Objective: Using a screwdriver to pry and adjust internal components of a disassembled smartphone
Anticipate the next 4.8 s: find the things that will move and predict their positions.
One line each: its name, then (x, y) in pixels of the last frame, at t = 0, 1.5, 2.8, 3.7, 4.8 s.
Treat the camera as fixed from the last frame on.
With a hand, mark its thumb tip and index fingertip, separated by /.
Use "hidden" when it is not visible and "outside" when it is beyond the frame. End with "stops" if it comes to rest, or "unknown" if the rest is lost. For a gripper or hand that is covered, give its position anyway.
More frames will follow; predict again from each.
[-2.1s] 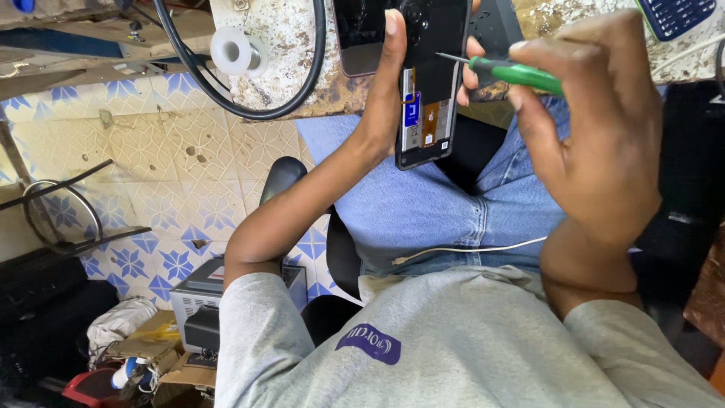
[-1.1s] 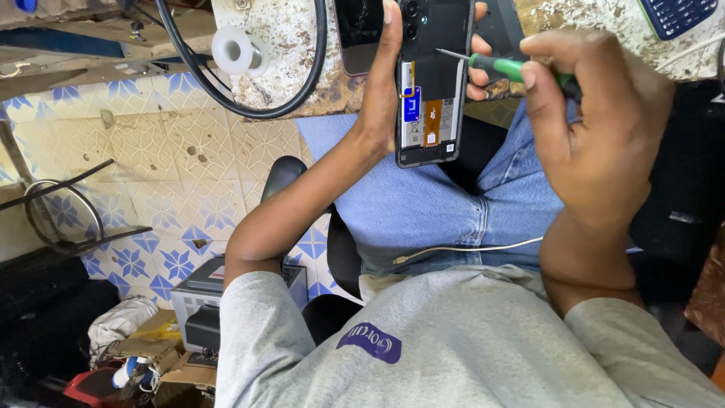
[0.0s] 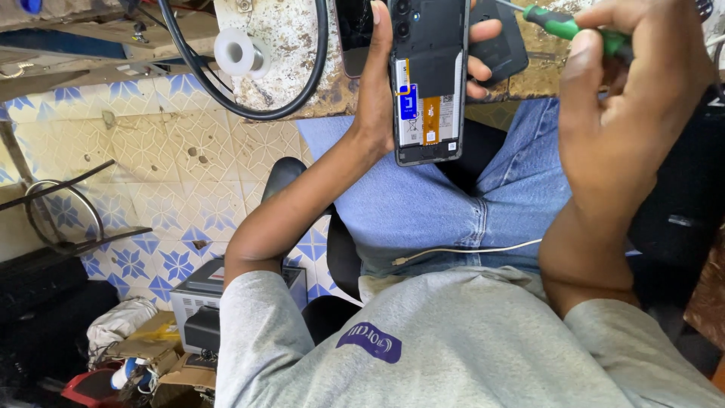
green-handled screwdriver: (566, 27) (531, 62) (536, 65) (537, 59) (567, 31)
left hand: (374, 11)/(477, 6) (382, 28)/(485, 17) (372, 22)/(468, 5) (375, 21)/(474, 11) (367, 17)/(484, 24)
right hand: (591, 38)/(581, 31) (556, 49)/(547, 52) (538, 77)/(530, 46) (541, 49)/(559, 36) (593, 48)/(593, 33)

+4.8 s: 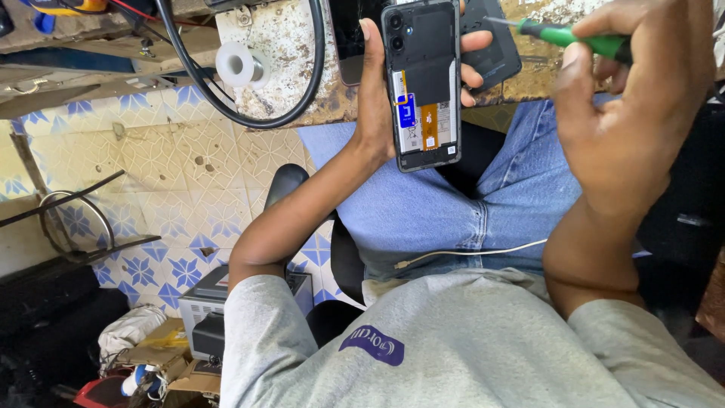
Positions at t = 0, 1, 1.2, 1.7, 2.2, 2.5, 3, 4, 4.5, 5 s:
opened black smartphone: (423, 84) (434, 89) (435, 89) (435, 93) (433, 93) (433, 93) (435, 97) (431, 94) (432, 92) (438, 97)
green-handled screwdriver: (557, 35) (561, 35) (559, 37) (557, 51) (550, 53) (551, 46) (560, 35) (559, 34) (565, 42) (556, 46)
left hand: (362, 26)/(478, 29) (376, 32)/(498, 36) (380, 34)/(475, 7) (401, 49)/(467, 7) (401, 41)/(463, 6) (400, 39)/(462, 6) (402, 34)/(473, 13) (382, 27)/(496, 51) (382, 25)/(492, 33) (394, 33)/(483, 12)
right hand: (584, 51)/(583, 36) (586, 44)/(590, 39) (584, 47)/(587, 40) (555, 80)/(568, 22) (570, 42)/(573, 35) (573, 47)/(570, 33) (595, 34)/(588, 28) (580, 34)/(581, 28) (586, 39)/(591, 37) (585, 45)/(588, 37)

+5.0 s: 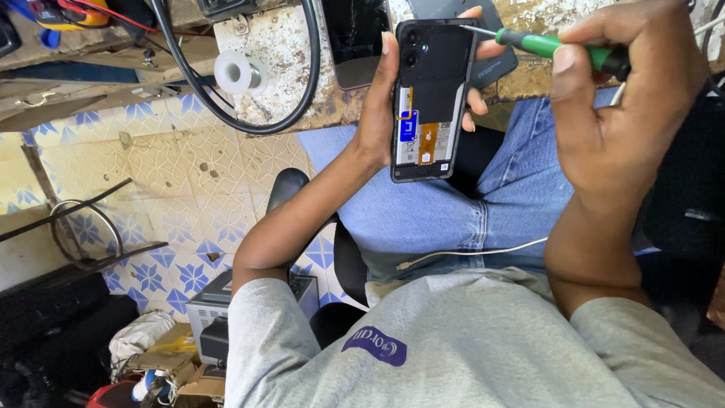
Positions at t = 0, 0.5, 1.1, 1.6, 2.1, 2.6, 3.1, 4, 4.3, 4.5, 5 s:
green-handled screwdriver: (544, 46) (543, 61) (533, 34) (539, 30) (537, 35) (542, 42) (535, 53) (522, 51) (528, 74) (527, 82) (530, 68)
left hand: (385, 38)/(474, 14) (411, 60)/(476, 14) (404, 38)/outside (397, 38)/(473, 3) (395, 35)/(476, 7) (383, 29)/(498, 37) (387, 26)/(491, 23) (397, 37)/(489, 17) (416, 50)/(484, 13) (418, 49)/(485, 17) (416, 47)/(481, 21)
right hand: (572, 44)/(575, 36) (559, 44)/(555, 41) (581, 26)/(576, 3) (584, 32)/(573, 21) (573, 38)/(575, 26) (567, 38)/(562, 31) (568, 54)/(563, 44) (575, 49)/(552, 44) (550, 66)/(549, 63) (524, 110)/(541, 53) (561, 68)/(555, 47)

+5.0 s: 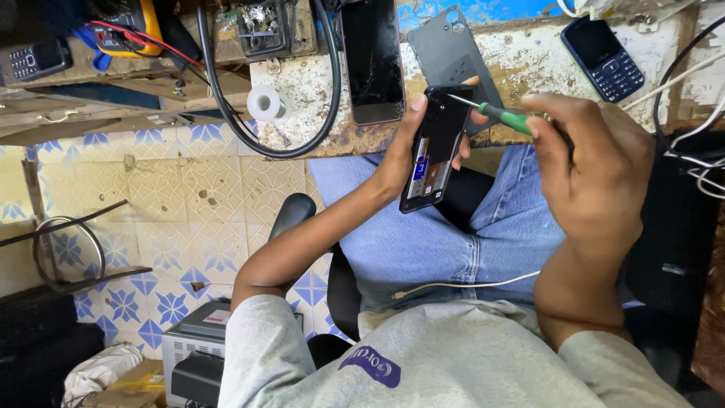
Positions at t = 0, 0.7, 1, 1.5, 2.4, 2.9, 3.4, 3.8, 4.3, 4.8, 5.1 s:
green-handled screwdriver: (510, 119) (510, 113) (509, 106) (510, 108) (522, 92) (526, 103) (499, 111) (498, 116) (495, 131) (506, 120) (499, 122)
left hand: (421, 99)/(472, 85) (421, 96)/(475, 89) (418, 93)/(475, 86) (415, 90)/(480, 97) (385, 78)/(486, 98) (389, 74)/(484, 90) (402, 82)/(485, 89) (408, 89)/(475, 78) (414, 93)/(473, 77) (413, 92)/(478, 87) (413, 90)/(479, 89)
right hand: (533, 120)/(528, 106) (532, 116)/(532, 104) (533, 114)/(540, 100) (534, 110)/(536, 97) (544, 103)/(541, 95) (544, 112)/(545, 108) (527, 116)/(517, 115) (523, 116)/(521, 112) (508, 131)/(505, 123) (529, 125)/(521, 114) (526, 119)/(520, 111)

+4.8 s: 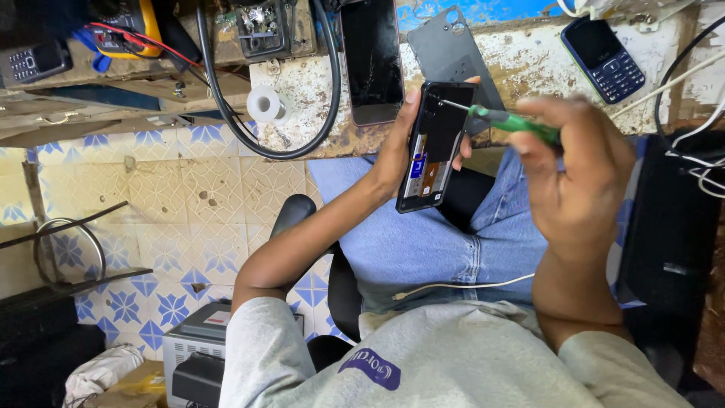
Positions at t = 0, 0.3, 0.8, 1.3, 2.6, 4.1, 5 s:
green-handled screwdriver: (504, 120) (498, 122) (501, 120) (528, 94) (478, 117) (483, 123) (488, 119)
left hand: (411, 92)/(476, 87) (412, 90)/(477, 89) (414, 89)/(480, 90) (396, 77)/(468, 72) (409, 81)/(479, 74) (420, 94)/(471, 75) (419, 90)/(482, 87)
right hand: (527, 125)/(519, 114) (525, 119)/(519, 111) (508, 120)/(518, 107) (543, 98)/(543, 98) (504, 121)/(495, 118) (512, 130)/(503, 117) (511, 125)/(508, 118)

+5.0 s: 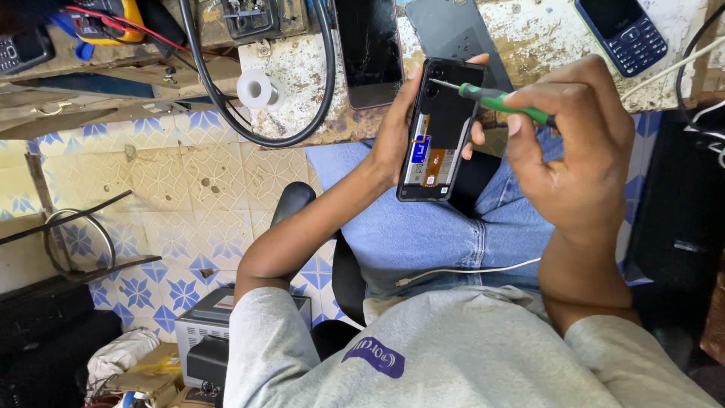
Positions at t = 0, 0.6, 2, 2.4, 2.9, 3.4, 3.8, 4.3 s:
green-handled screwdriver: (493, 100) (488, 99) (525, 72) (529, 77) (497, 86) (504, 103) (514, 116) (508, 96)
left hand: (417, 67)/(487, 62) (417, 63)/(486, 59) (387, 54)/(475, 49) (394, 55)/(475, 41) (410, 66)/(488, 57) (420, 75)/(483, 54) (423, 83)/(484, 59) (420, 75)/(479, 55)
right hand: (519, 106)/(515, 98) (510, 104)/(509, 99) (550, 80)/(541, 69) (557, 86)/(550, 77) (532, 97)/(519, 87) (522, 104)/(518, 96) (533, 115)/(523, 99) (544, 106)/(541, 69)

